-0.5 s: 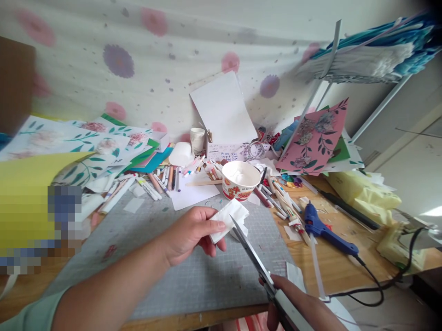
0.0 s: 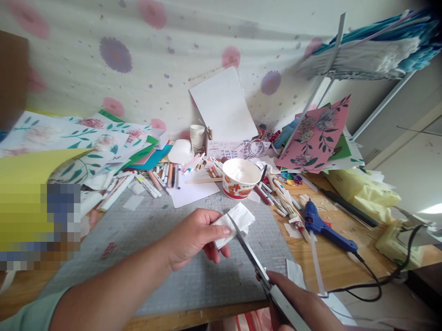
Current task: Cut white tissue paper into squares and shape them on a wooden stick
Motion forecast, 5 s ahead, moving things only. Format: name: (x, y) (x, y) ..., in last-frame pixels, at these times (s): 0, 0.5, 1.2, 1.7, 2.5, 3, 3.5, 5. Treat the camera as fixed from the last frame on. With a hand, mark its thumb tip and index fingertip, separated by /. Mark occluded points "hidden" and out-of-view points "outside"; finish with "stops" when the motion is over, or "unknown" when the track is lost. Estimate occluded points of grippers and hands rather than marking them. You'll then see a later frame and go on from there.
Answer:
large scissors with grey handles: (263, 279) (266, 280) (370, 223) (329, 189) (326, 194) (335, 187) stops
blue hot glue gun: (323, 227) (323, 227) (323, 227) (323, 227) (323, 227) (323, 227) (323, 227) (342, 200)
folded white tissue strip: (227, 228) (224, 233) (219, 217) (212, 219) (213, 220) (220, 226) (222, 229) (233, 234)
left hand: (234, 230)/(232, 237) (235, 232)/(227, 239) (229, 218)/(224, 222) (222, 219)/(213, 223) (221, 220)/(218, 220) (223, 228)/(223, 225) (219, 238)/(228, 217) (222, 232)/(233, 219)
right hand: (265, 312)/(251, 276) (258, 316)/(253, 294) (350, 227)/(348, 215) (329, 194)/(330, 190) (329, 199)/(330, 195) (282, 231)/(273, 212) (238, 236)/(226, 215) (332, 208)/(330, 203)

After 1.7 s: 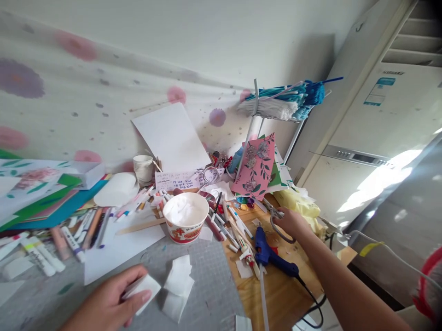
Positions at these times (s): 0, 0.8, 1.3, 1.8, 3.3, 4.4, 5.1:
large scissors with grey handles: (274, 214) (273, 218) (260, 230) stops
blue hot glue gun: (269, 255) (269, 255) (269, 255) (269, 255) (282, 225) (281, 233) (281, 233)
folded white tissue strip: (144, 291) (145, 293) (151, 303) (156, 305) (171, 309) (171, 309) (180, 303)
white tissue square: (179, 281) (179, 281) (179, 281) (180, 289) stops
left hand: (156, 288)/(146, 297) (154, 292)/(156, 288) (152, 307)/(156, 301) (148, 326)/(165, 282) (156, 309)/(174, 281) (157, 309)/(175, 281) (170, 329)/(184, 312)
right hand: (276, 217)/(277, 212) (278, 221)/(278, 217) (228, 286)/(220, 259) (177, 309)/(163, 280) (278, 233)/(278, 227) (274, 247)/(273, 242) (210, 234)/(211, 224)

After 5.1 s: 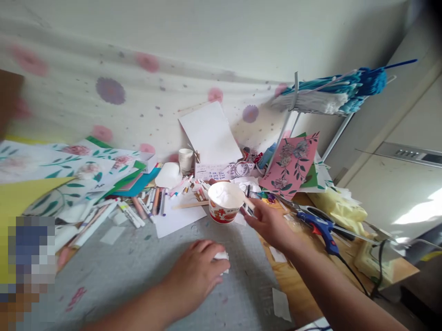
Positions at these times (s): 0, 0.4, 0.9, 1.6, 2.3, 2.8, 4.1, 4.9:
red and white paper bowl: (225, 201) (230, 221) (242, 248) (229, 232) stops
long flat wooden stick: (249, 204) (248, 226) (297, 262) (246, 238) (268, 250) (273, 270) (234, 277) (246, 256)
folded white tissue strip: (222, 263) (196, 245) (193, 251) (191, 252) (192, 252) (208, 247) (225, 281) (207, 263)
white tissue square: (222, 255) hidden hidden hidden hidden hidden (178, 247) (178, 247)
left hand: (217, 277)/(227, 269) (199, 254)/(205, 233) (191, 242)/(194, 245) (193, 241)/(197, 244) (188, 238)/(197, 239) (204, 240)/(204, 240) (229, 293)/(225, 269) (203, 259)/(209, 258)
right hand: (246, 215)/(246, 208) (246, 232)/(251, 238) (284, 276)/(273, 260) (244, 249)/(242, 252) (257, 262)/(251, 252) (248, 289)/(240, 282) (227, 291)/(223, 292) (233, 270)/(238, 288)

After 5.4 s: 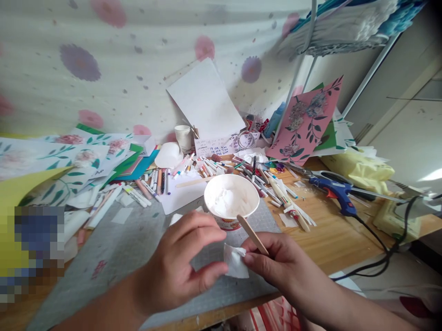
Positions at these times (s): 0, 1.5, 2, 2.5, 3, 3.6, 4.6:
long flat wooden stick: (253, 236) (285, 244) (284, 243) (285, 243) (284, 241) (281, 237) (280, 236)
thin white tissue piece: (235, 261) (230, 264) (231, 265) (229, 263) (231, 256) (230, 248) (232, 247)
left hand: (223, 259)/(228, 236) (220, 260)/(228, 269) (220, 258)/(229, 268) (220, 263)/(231, 262) (230, 258)/(216, 260) (235, 259)/(229, 259) (230, 251)/(229, 258)
right hand: (238, 256)/(246, 273) (254, 255)/(250, 260) (253, 256)/(249, 266) (252, 257)/(249, 265) (252, 254)/(249, 262) (249, 249)/(244, 252) (248, 245)/(244, 251)

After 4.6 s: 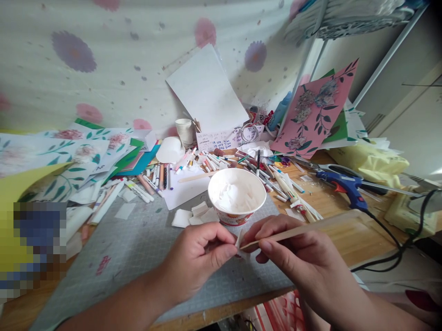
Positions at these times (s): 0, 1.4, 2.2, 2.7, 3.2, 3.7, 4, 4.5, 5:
long flat wooden stick: (294, 233) (307, 244) (308, 242) (306, 243) (308, 250) (307, 255) (307, 253) (305, 256) (302, 241)
right hand: (258, 243)/(253, 249) (258, 248)/(254, 255) (261, 250)/(257, 257) (260, 251)/(253, 256) (259, 253)/(252, 259) (257, 255)/(249, 259) (258, 257)/(250, 262) (257, 258)/(248, 263) (258, 250)/(254, 260)

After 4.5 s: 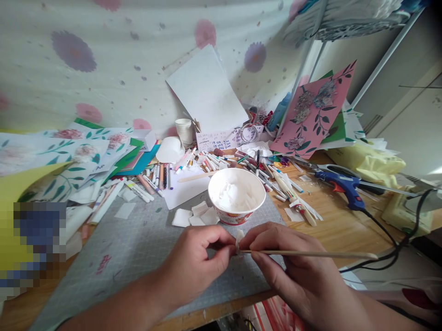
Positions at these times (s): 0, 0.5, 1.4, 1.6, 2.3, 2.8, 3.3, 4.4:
long flat wooden stick: (304, 254) (301, 239) (294, 232) (291, 227) (309, 243) (308, 239) (306, 238) (307, 245)
thin white tissue piece: (239, 244) (239, 247) (240, 254) (240, 256) (237, 248) stops
left hand: (229, 245)/(236, 255) (230, 247)/(234, 255) (235, 252)/(232, 258) (237, 250)/(231, 257) (235, 240)/(232, 247) (234, 239)/(228, 248) (234, 238)/(227, 247) (240, 248)/(231, 249)
right hand: (257, 256)/(248, 261) (258, 248)/(254, 257) (255, 244)/(249, 251) (255, 242)/(253, 246) (260, 249)/(254, 253) (260, 247)/(253, 251) (260, 245)/(254, 256) (258, 250)/(252, 256)

